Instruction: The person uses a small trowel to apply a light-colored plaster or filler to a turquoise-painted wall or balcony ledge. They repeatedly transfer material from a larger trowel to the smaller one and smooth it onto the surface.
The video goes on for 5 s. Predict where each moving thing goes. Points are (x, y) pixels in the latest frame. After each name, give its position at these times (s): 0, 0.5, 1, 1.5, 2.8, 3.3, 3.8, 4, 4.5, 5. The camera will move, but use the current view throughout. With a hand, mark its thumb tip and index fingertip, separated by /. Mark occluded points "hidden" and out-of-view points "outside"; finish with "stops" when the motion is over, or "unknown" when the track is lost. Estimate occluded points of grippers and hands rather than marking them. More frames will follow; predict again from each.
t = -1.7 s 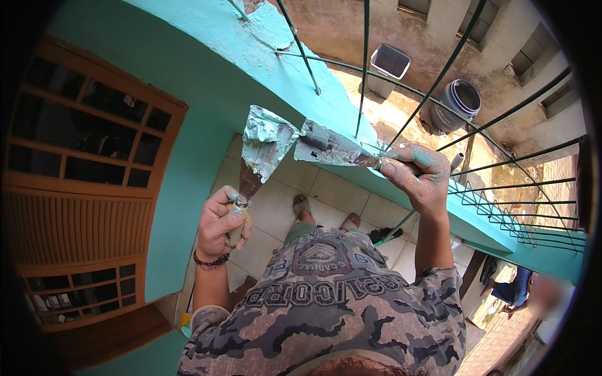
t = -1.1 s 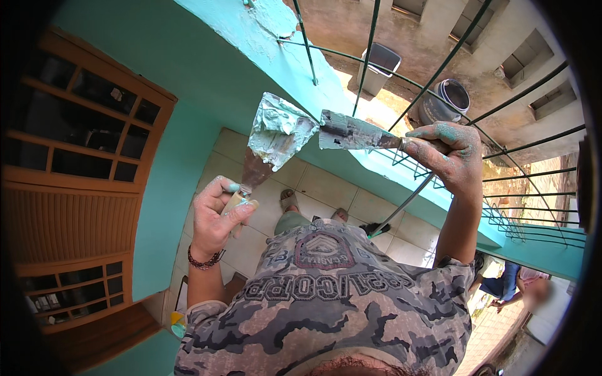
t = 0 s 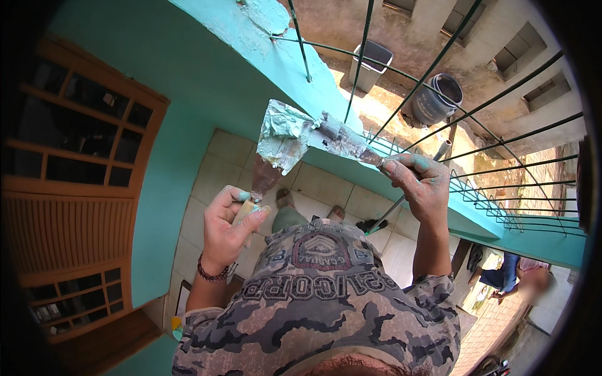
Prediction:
wide putty knife with wooden handle: (267, 170) (269, 171) (271, 165) (280, 165) (285, 155) (267, 176) (278, 183) (276, 190) (265, 181) (260, 179)
narrow putty knife with wooden handle: (371, 157) (360, 149) (344, 162) (350, 159) (347, 159) (349, 157) (375, 144) (396, 108) (419, 67) (434, 98)
left hand: (261, 212)/(250, 202) (260, 213)/(249, 201) (264, 208)/(252, 198) (272, 200)/(261, 192) (281, 193)/(270, 188) (267, 205)/(263, 200) (282, 208)/(277, 204) (281, 212)/(276, 210) (273, 203)/(270, 202) (263, 198)/(261, 198)
right hand: (388, 166)/(387, 164) (381, 155)/(379, 152) (360, 167)/(357, 170) (365, 166)/(362, 168) (360, 167)/(353, 166) (366, 172)/(363, 161) (395, 170)/(390, 153) (421, 138)/(416, 118) (453, 84)/(441, 68) (444, 109)/(448, 104)

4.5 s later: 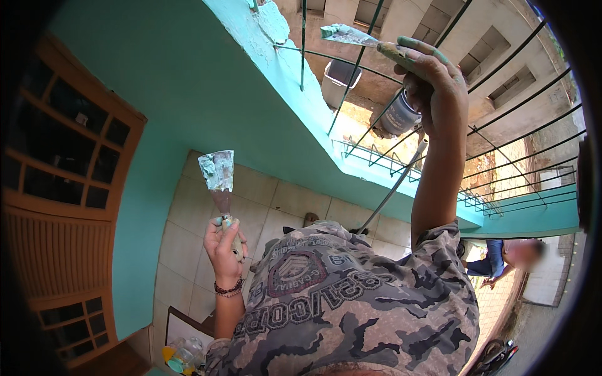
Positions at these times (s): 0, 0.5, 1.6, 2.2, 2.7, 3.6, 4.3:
narrow putty knife with wooden handle: (378, 44) (399, 71) (411, 88) (396, 87) (378, 69) (388, 73) (387, 84)
left hand: (232, 223)/(230, 222) (222, 219)/(219, 219) (223, 216)/(221, 217) (221, 215)/(217, 215) stops
right hand: (418, 55)/(402, 44) (413, 79)/(416, 78) (454, 46)/(448, 61) (426, 47)/(420, 57) (389, 20)/(387, 43) (409, 32)/(403, 36) (414, 46)/(410, 48)

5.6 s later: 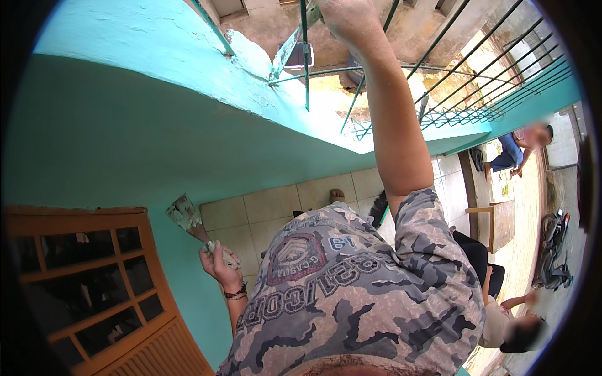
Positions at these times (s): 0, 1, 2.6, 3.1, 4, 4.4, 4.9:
narrow putty knife with wooden handle: (299, 31) (294, 24) (240, 38) (262, 28) (273, 29) (266, 50) (265, 38)
right hand: outside/(317, 1) outside (204, 10)/(222, 14) outside/(250, 1) outside/(269, 1) (248, 16)/(264, 23) outside/(256, 9)

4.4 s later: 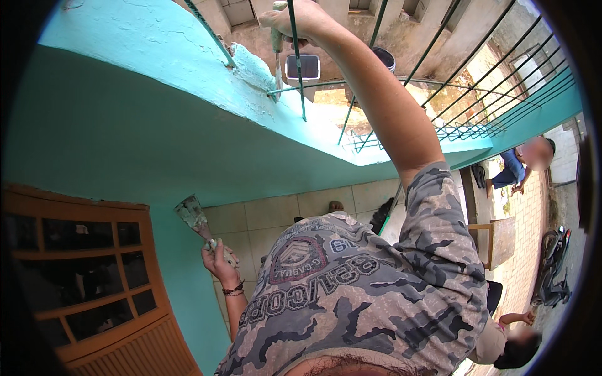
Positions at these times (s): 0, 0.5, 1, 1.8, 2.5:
narrow putty knife with wooden handle: (277, 54) (277, 41) (255, 46) (281, 16) (335, 134)
right hand: (262, 19)/(277, 27) (264, 3)/(271, 13) (218, 18)/(238, 24) outside/(295, 3) (367, 174)/(374, 145)

